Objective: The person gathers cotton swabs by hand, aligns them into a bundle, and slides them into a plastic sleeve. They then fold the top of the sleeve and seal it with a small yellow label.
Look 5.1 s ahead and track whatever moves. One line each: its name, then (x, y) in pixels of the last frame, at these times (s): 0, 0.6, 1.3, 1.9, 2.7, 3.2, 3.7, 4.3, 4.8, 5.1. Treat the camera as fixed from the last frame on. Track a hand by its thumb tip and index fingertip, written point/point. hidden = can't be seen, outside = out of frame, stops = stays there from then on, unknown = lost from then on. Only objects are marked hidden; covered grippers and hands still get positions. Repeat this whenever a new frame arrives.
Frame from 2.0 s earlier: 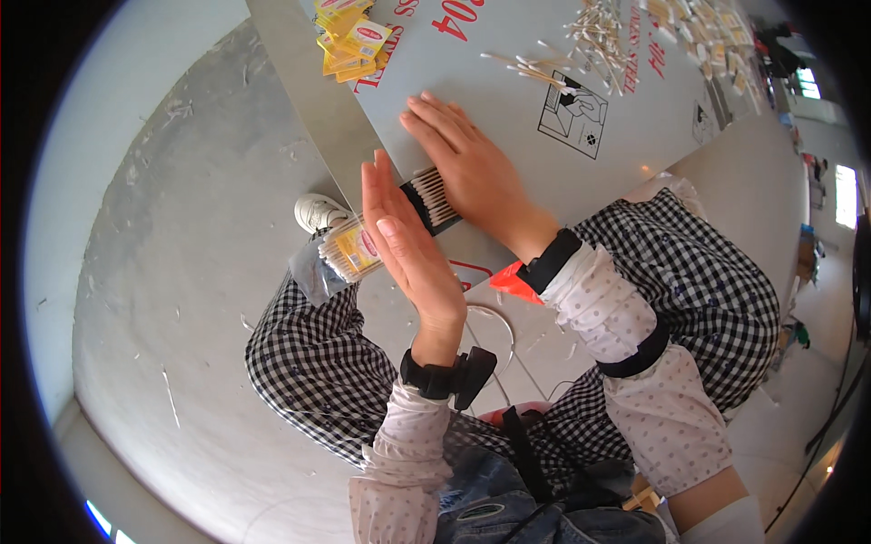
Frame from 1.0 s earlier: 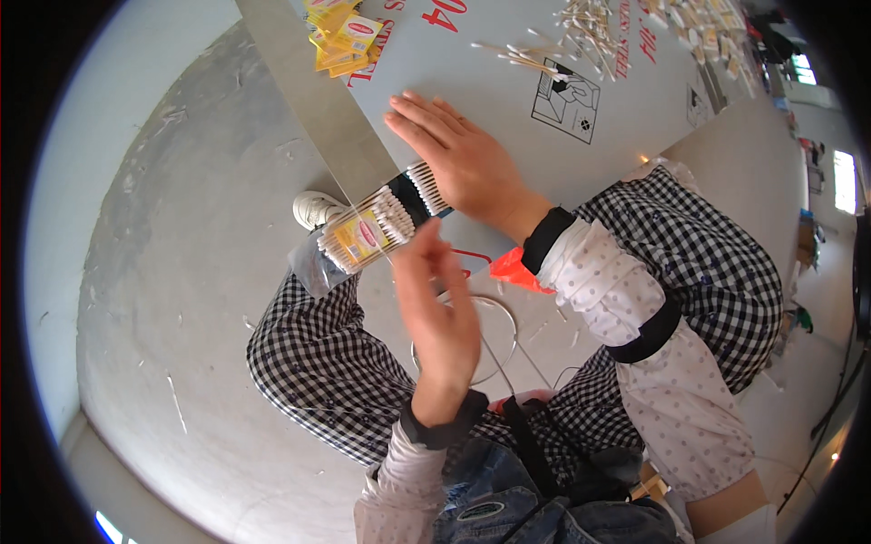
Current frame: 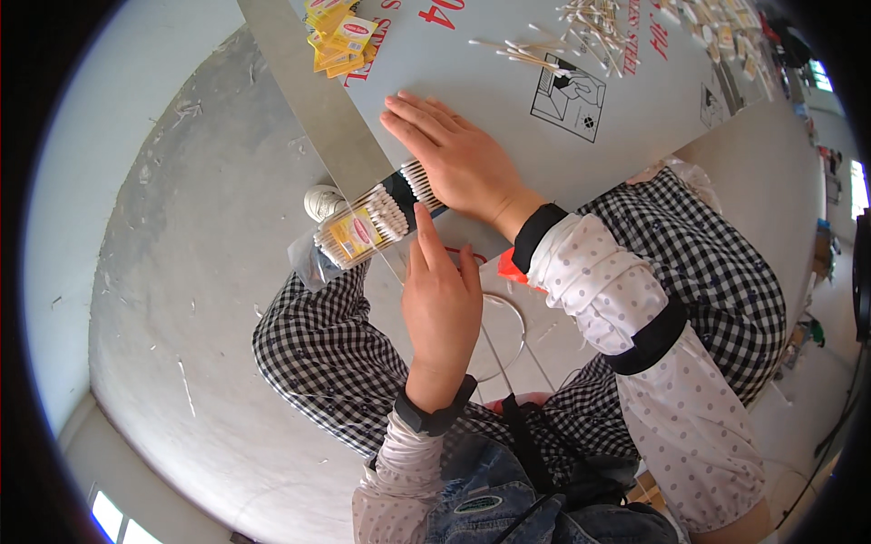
clear sleeve of cotton swabs with yellow label: (350, 235) (350, 235) (350, 235) (350, 235) (350, 235) (350, 235) (362, 221) (382, 216) stops
aligned bundle of cotton swabs: (423, 185) (421, 185) (420, 188) (420, 187) (422, 188) (421, 189) (424, 180) (411, 199) (407, 204) (407, 205)
left hand: (466, 250)/(417, 205) (456, 252)/(424, 213) (448, 247)/(416, 206) (447, 241)/(411, 197) (443, 230)/(403, 184) (441, 228)/(394, 182) (328, 194)/(326, 206) (343, 184)/(353, 208) stops
right hand: (416, 148)/(390, 115) (415, 151)/(389, 118) (412, 154)/(388, 119) (412, 153)/(388, 118) (411, 156)/(387, 119) (412, 155)/(386, 122) (425, 140)/(391, 110) (405, 157)/(365, 125) (403, 166)/(355, 147) (400, 171)/(352, 157)

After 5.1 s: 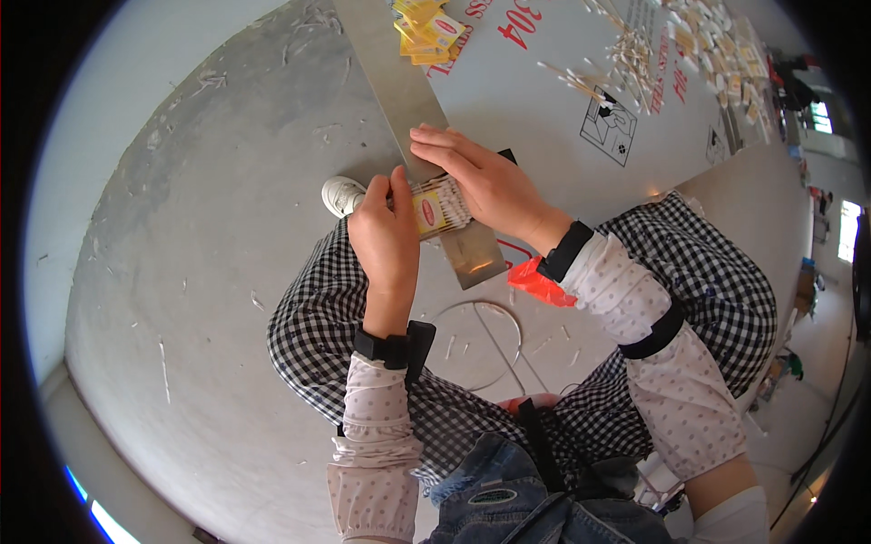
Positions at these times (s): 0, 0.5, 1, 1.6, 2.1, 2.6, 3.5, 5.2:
clear sleeve of cotton swabs with yellow label: (426, 209) (412, 216) (421, 204) (382, 224) (459, 457) (495, 464) (505, 463) (498, 461)
left hand: (399, 171)/(396, 197) (394, 170)/(392, 195) (416, 222)/(408, 190) (385, 221)/(378, 206) (500, 483)/(503, 383) (521, 481)/(506, 464) (508, 492)/(508, 490) (491, 484)/(490, 482)
right hand: (454, 169)/(415, 148) (409, 184)/(377, 151) (521, 148)/(478, 132) (419, 179)/(391, 169) (533, 458)/(505, 410) (540, 478)/(537, 474) (534, 482)/(540, 479) (533, 479)/(537, 479)

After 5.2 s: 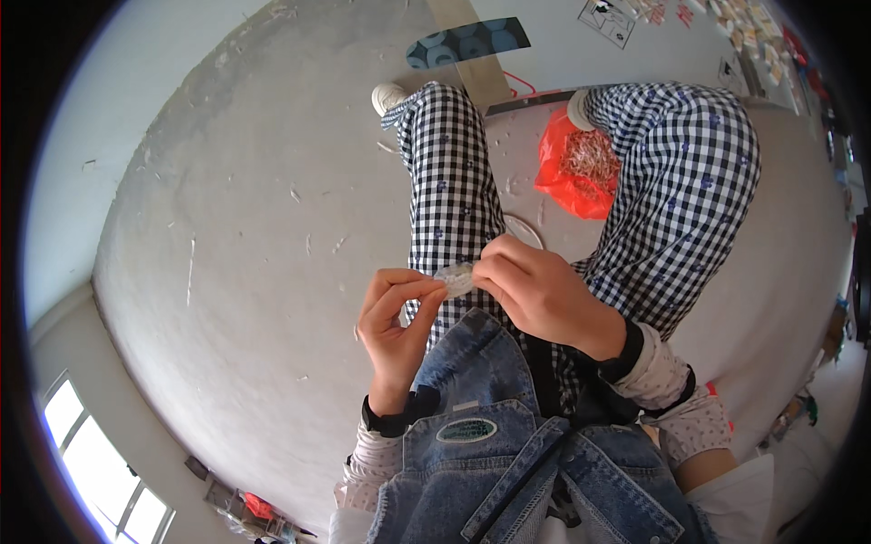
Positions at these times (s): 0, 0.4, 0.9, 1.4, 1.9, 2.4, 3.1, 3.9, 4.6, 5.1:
clear sleeve of cotton swabs with yellow label: (456, 282) (457, 282) (459, 281) (461, 287) (463, 295) (475, 295) (466, 285) (472, 288) (481, 276) (482, 279)
left hand: (439, 293)/(435, 282) (443, 290)/(437, 279) (459, 296)/(456, 278) (453, 294)/(449, 285) (466, 294)/(464, 283) (452, 305)/(448, 299) (474, 298)/(464, 280) (466, 289)/(453, 280) (475, 273)/(464, 262) (507, 277)/(495, 263)
right hand: (479, 286)/(480, 278) (479, 288)/(485, 277) (474, 291)/(482, 282) (476, 290)/(478, 280) (489, 287)/(490, 279) (510, 289)/(512, 282) (492, 287)/(495, 277) (516, 277)/(521, 265) (526, 267)/(522, 249) (519, 269)/(523, 252)

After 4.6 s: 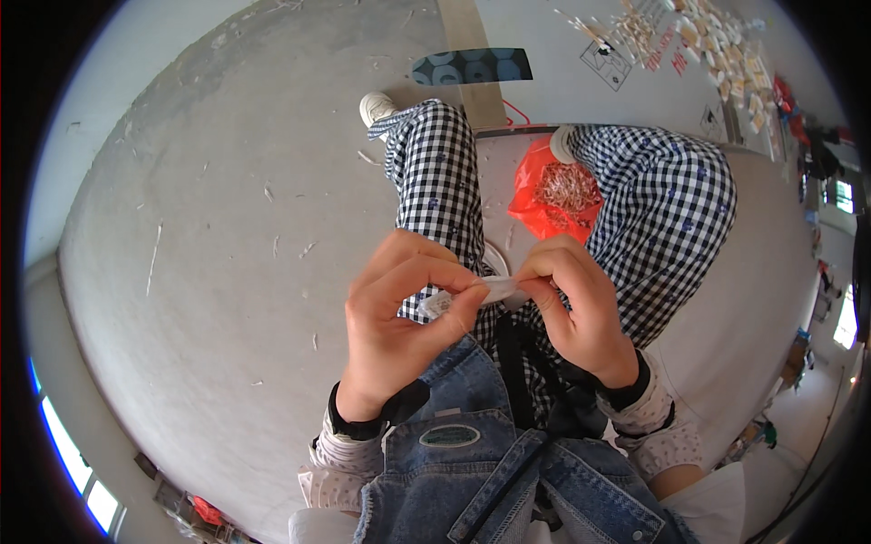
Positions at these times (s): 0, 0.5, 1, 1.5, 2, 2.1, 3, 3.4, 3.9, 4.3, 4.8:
clear sleeve of cotton swabs with yellow label: (476, 295) (477, 298) (498, 295) (465, 274) (499, 277) (497, 291) (517, 322) (515, 325) (508, 299) (513, 247) (549, 245)
left hand: (473, 292)/(465, 281) (501, 298)/(494, 283) (486, 301)/(481, 294) (483, 323)/(498, 320) (507, 343)/(393, 229) (537, 346)/(464, 214) (570, 328)/(531, 225) (563, 334)/(529, 229) (537, 322)/(519, 249) (465, 256)/(470, 225) (518, 260)/(516, 216)
right hand: (516, 290)/(517, 272) (511, 291)/(519, 275) (523, 297)/(529, 281) (520, 305)/(494, 267) (554, 265)/(521, 258) (539, 264)/(501, 260) (523, 290)/(483, 257) (508, 308)/(484, 257) (532, 285)/(515, 239) (531, 256)/(540, 202) (551, 257)/(558, 214)

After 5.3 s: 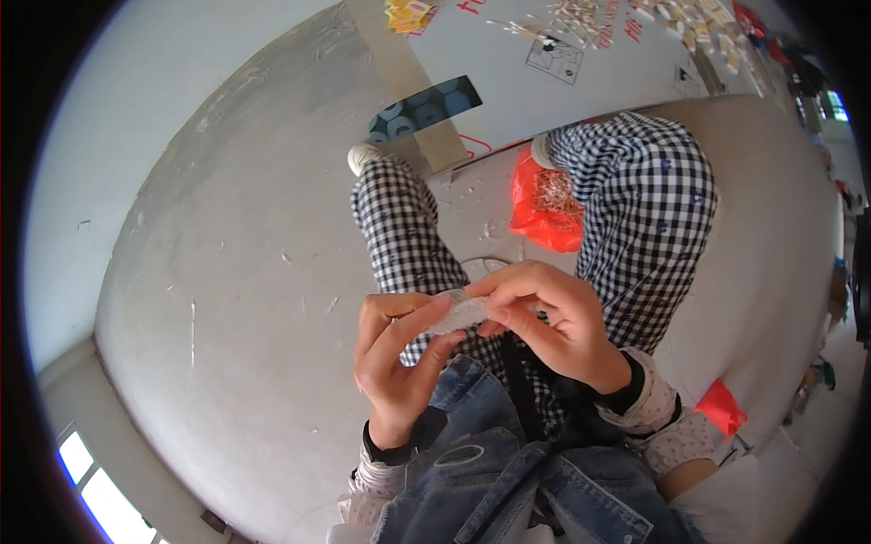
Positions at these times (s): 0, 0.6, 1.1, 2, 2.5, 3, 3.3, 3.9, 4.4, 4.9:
clear sleeve of cotton swabs with yellow label: (460, 314) (454, 131) (451, 132) (492, 242) (552, 287) hidden hidden hidden hidden hidden
left hand: (458, 329)/(443, 300) (448, 125)/(446, 115) (442, 131)/(437, 128) (497, 237)/(496, 222) (478, 285)/(473, 287) (389, 250)/(383, 249) (429, 153)/(425, 148) (426, 150)/(422, 147) (447, 142)/(442, 140) (449, 145)/(442, 143)
right hand: (498, 307)/(489, 295) (464, 126)/(468, 118) (467, 126)/(467, 122) (539, 234)/(546, 236) (582, 270)/(593, 270) (734, 6)/outside outside outside outside outside

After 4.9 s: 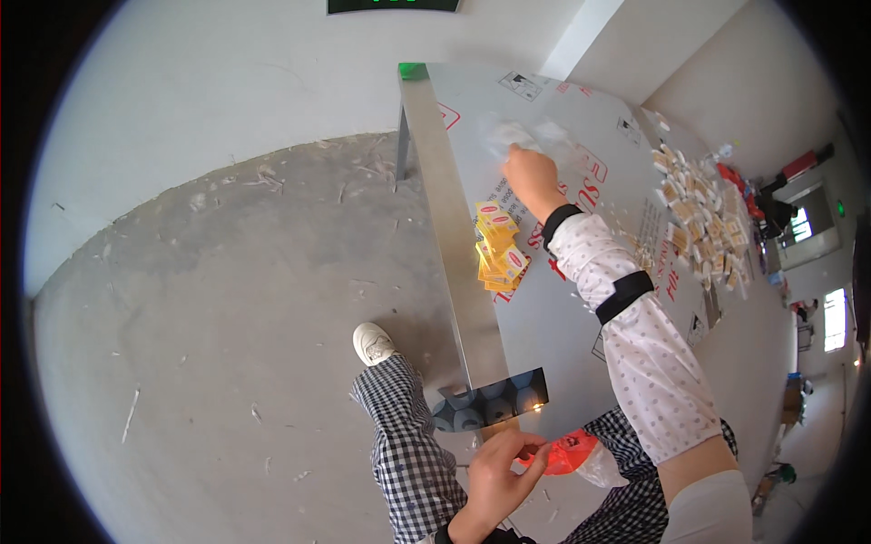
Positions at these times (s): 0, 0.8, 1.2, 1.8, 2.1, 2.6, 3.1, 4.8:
empty clear plastic sleeve: (506, 140) outside outside outside outside outside outside (425, 378)
left hand: (546, 448)/(540, 443) outside outside outside outside outside outside (425, 400)/(417, 355)
right hand: (504, 164)/(512, 161) outside outside outside outside outside outside outside/(549, 537)

